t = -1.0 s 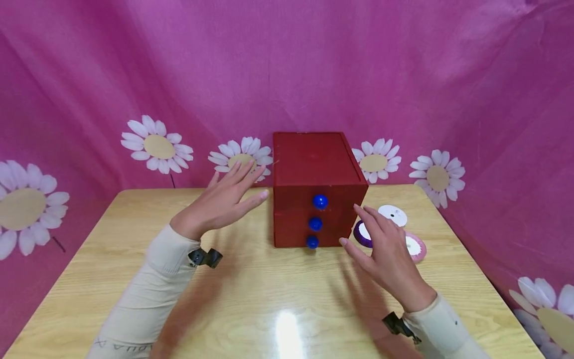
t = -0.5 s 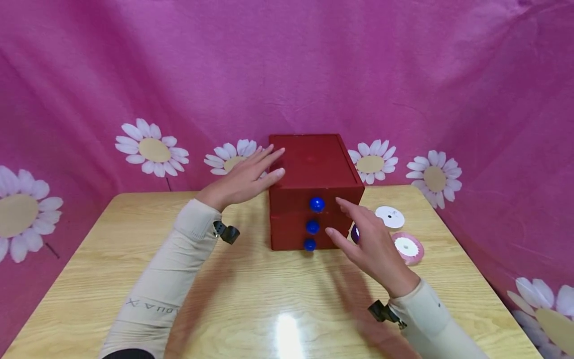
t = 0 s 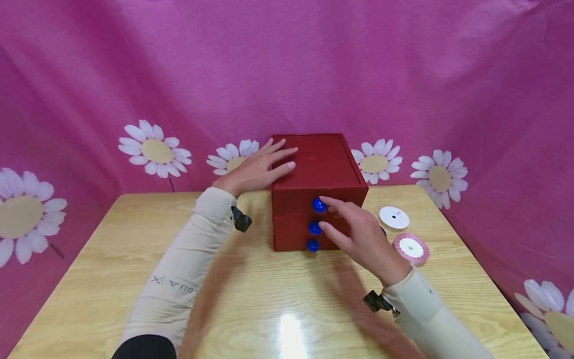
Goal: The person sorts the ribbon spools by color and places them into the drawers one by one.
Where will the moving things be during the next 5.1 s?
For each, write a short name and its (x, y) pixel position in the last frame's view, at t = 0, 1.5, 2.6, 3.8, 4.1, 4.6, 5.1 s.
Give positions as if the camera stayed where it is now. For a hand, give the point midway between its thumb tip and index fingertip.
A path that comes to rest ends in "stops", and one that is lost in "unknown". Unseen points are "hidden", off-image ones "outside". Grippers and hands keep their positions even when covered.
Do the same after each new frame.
red top drawer with blue knob: (319, 200) (319, 202) (322, 219) (326, 235) (326, 238) stops
right hand: (323, 213) (319, 207) (324, 229) (328, 249) stops

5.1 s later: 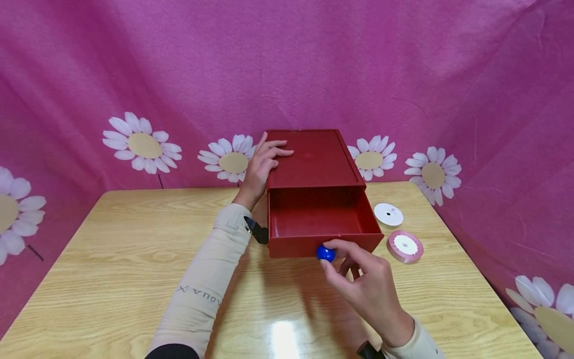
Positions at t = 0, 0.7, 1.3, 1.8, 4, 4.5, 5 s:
right hand: (326, 253) (331, 257) (359, 265) (366, 259) unknown

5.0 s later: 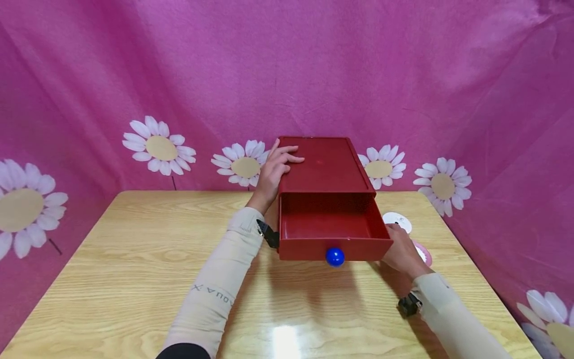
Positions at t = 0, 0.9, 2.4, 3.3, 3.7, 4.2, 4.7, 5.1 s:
purple ribbon spool: hidden (391, 228) (406, 202) (357, 203) (342, 210) (339, 214) (337, 216) (338, 221)

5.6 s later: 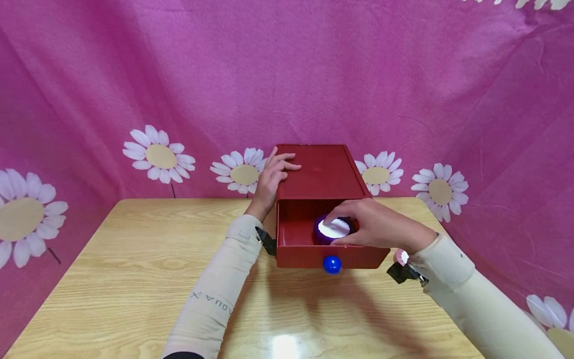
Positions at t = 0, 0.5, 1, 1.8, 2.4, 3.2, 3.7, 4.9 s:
right hand: (331, 233) (329, 234) (330, 233) (339, 230) (348, 228) (349, 250) (343, 275) (333, 270)

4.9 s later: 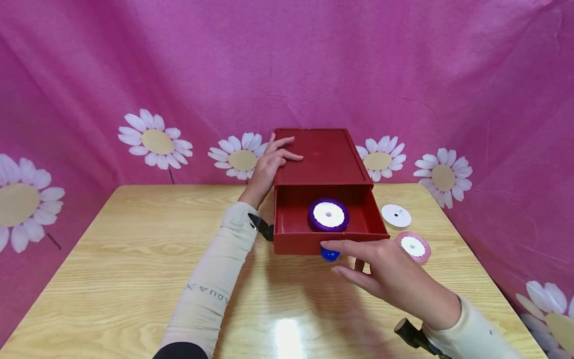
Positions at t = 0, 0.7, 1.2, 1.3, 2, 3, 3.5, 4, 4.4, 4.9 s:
red top drawer with blue knob: (329, 237) (329, 239) (330, 240) (330, 240) (329, 238) (327, 221) (327, 213) (326, 208) (325, 202) (324, 199)
right hand: (331, 258) (327, 257) (325, 258) (325, 258) (326, 255) (323, 233) (323, 225) (322, 217) (322, 210) (321, 206)

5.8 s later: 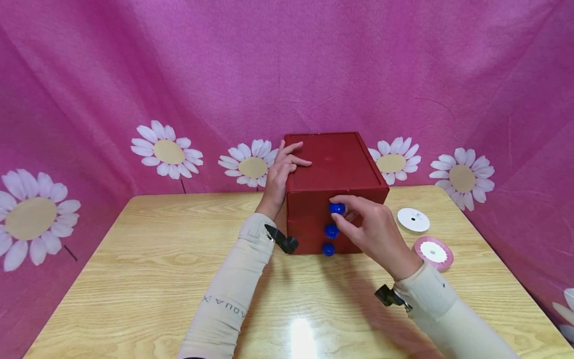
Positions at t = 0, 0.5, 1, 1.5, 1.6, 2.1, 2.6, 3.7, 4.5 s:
right hand: (334, 209) (334, 209) (334, 209) (335, 208) (335, 208) (338, 209) (341, 212) (331, 234) (330, 233)

